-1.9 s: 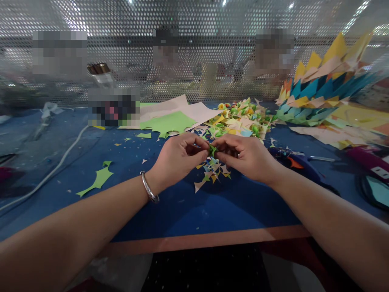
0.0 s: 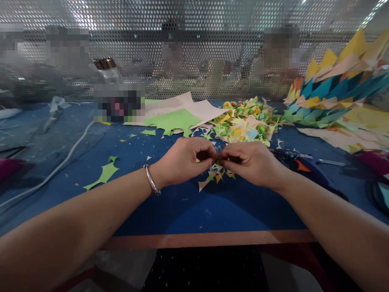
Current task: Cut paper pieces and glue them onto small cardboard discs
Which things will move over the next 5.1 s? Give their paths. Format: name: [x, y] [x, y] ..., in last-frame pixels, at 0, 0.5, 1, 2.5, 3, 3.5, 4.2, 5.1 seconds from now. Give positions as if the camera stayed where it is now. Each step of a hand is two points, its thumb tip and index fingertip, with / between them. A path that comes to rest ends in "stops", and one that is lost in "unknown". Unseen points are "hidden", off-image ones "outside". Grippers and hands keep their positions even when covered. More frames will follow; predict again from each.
small green paper flower: [217, 158] [217, 159] [217, 160] [212, 141] [215, 141] [217, 145] [218, 148] [219, 149]
blue hot glue gun: [302, 165] [302, 165] [302, 165] [304, 164] [329, 157] [306, 156] [279, 164] [276, 168]
left hand: [210, 159]/[214, 163] [211, 158]/[215, 163] [208, 160]/[214, 165] [207, 142]/[206, 141] [206, 144]/[208, 148] [207, 146]/[209, 150] [208, 149]/[211, 153] [209, 150]/[213, 154]
right hand: [220, 161]/[219, 165] [221, 160]/[218, 165] [224, 162]/[225, 169] [313, 177]/[321, 178] [328, 161]/[314, 164] [290, 159]/[280, 175] [254, 171]/[263, 193] [249, 176]/[258, 193]

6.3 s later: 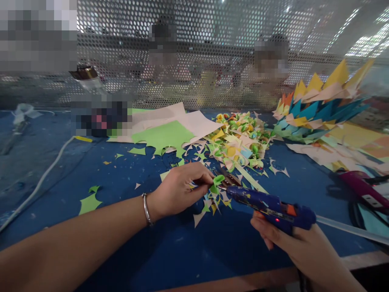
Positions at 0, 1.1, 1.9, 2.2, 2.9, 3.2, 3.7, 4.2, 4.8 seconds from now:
small green paper flower: [217, 183] [206, 164] [207, 162] [206, 163] [215, 175] [216, 177] [213, 175] [214, 183] [214, 183]
blue hot glue gun: [277, 211] [289, 184] stops
left hand: [206, 183]/[210, 189] [200, 167]/[200, 165] [200, 166]/[201, 164] [200, 165]/[201, 165] [204, 173]/[211, 177] [204, 175]/[211, 180] [202, 172]/[209, 173] [203, 176]/[212, 180] [204, 177]/[212, 183]
right hand: [250, 218]/[258, 235] [288, 189]/[310, 203] [215, 192]/[213, 199] [221, 188]/[218, 193] [222, 181]/[223, 184] [221, 181]/[223, 184] [220, 180]/[222, 175] [218, 187]/[220, 173] [216, 188]/[219, 175]

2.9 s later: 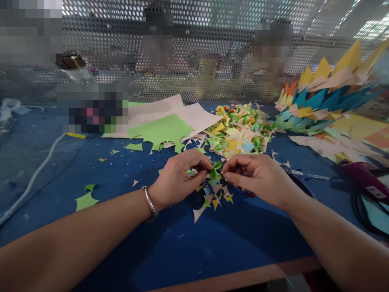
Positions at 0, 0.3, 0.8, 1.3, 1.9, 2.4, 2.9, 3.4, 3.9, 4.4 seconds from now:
small green paper flower: [216, 170] [216, 172] [213, 170] [214, 179] [215, 179] [215, 180] [216, 175] [215, 164] hidden hidden
left hand: [204, 169]/[211, 172] [204, 170]/[212, 176] [201, 167]/[209, 169] [203, 172]/[212, 176] [204, 173]/[213, 179] [204, 174]/[214, 180] [205, 174]/[212, 176] [203, 165]/[211, 164] [210, 167]/[220, 149] [217, 148]/[224, 149]
right hand: [223, 176]/[224, 179] [222, 177]/[224, 180] [221, 176]/[223, 170] [218, 182]/[221, 168] [217, 184]/[220, 170] [217, 184]/[220, 171] [221, 171]/[224, 169] [230, 159]/[231, 159] [279, 156]/[278, 155] [296, 198]/[293, 193]

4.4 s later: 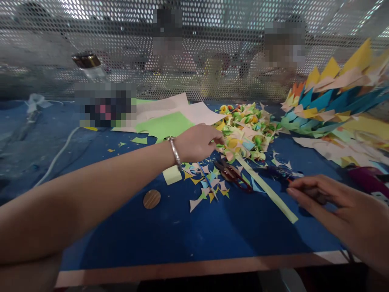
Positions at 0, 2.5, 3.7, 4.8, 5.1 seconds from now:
red thread snips: [233, 174] [233, 174] [243, 168] [207, 147] [198, 146]
right hand: [290, 195]/[288, 191] [298, 192]/[300, 185] [254, 169]/[256, 173] [212, 141]/[217, 148] [204, 136]/[208, 143]

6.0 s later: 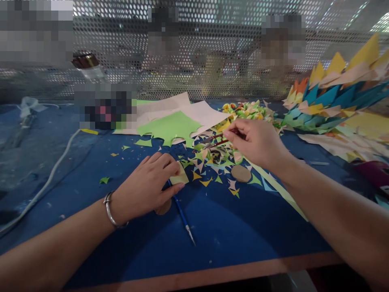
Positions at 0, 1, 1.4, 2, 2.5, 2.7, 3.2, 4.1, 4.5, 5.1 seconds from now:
red thread snips: [219, 141] [229, 137] [254, 123] [270, 108] [236, 146] [228, 152] [222, 151] [227, 148] [225, 150] [237, 137]
blue pen: [183, 218] [183, 218] [183, 218] [183, 218] [183, 218] [177, 218] [162, 216] [160, 225] stops
left hand: [182, 184]/[176, 178] [196, 176]/[196, 166] [215, 155]/[211, 154] unknown
right hand: [222, 135]/[227, 142] [241, 131]/[241, 136] [272, 119]/[270, 127] [301, 102]/[296, 114] [254, 138]/[256, 144] [244, 144]/[247, 150] [240, 146]/[241, 152] [244, 146]/[247, 151] [236, 146]/[241, 153] [249, 134]/[256, 141]

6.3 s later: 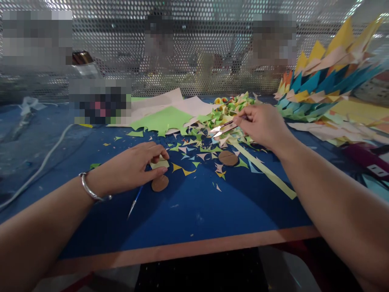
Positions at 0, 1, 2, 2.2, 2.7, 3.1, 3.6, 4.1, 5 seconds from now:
red thread snips: [224, 129] [221, 134] [220, 125] [219, 123] [244, 99] [229, 120] [209, 146] [207, 167] [215, 169]
large green paper sheet: [162, 120] [162, 120] [162, 120] [162, 120] [162, 120] [162, 120] [167, 118] [167, 118] [157, 109]
left hand: [168, 168]/[166, 163] [165, 162]/[159, 167] [174, 146]/[173, 140] [205, 139]/[201, 114] [219, 119]/[222, 114] [216, 100]/[222, 94] [164, 120]/[159, 113] [167, 124]/[156, 107] [160, 109]/[156, 108]
right hand: [231, 122]/[237, 127] [227, 126]/[229, 131] [230, 117]/[234, 123] [228, 115]/[234, 122] [261, 92]/[262, 100] unknown

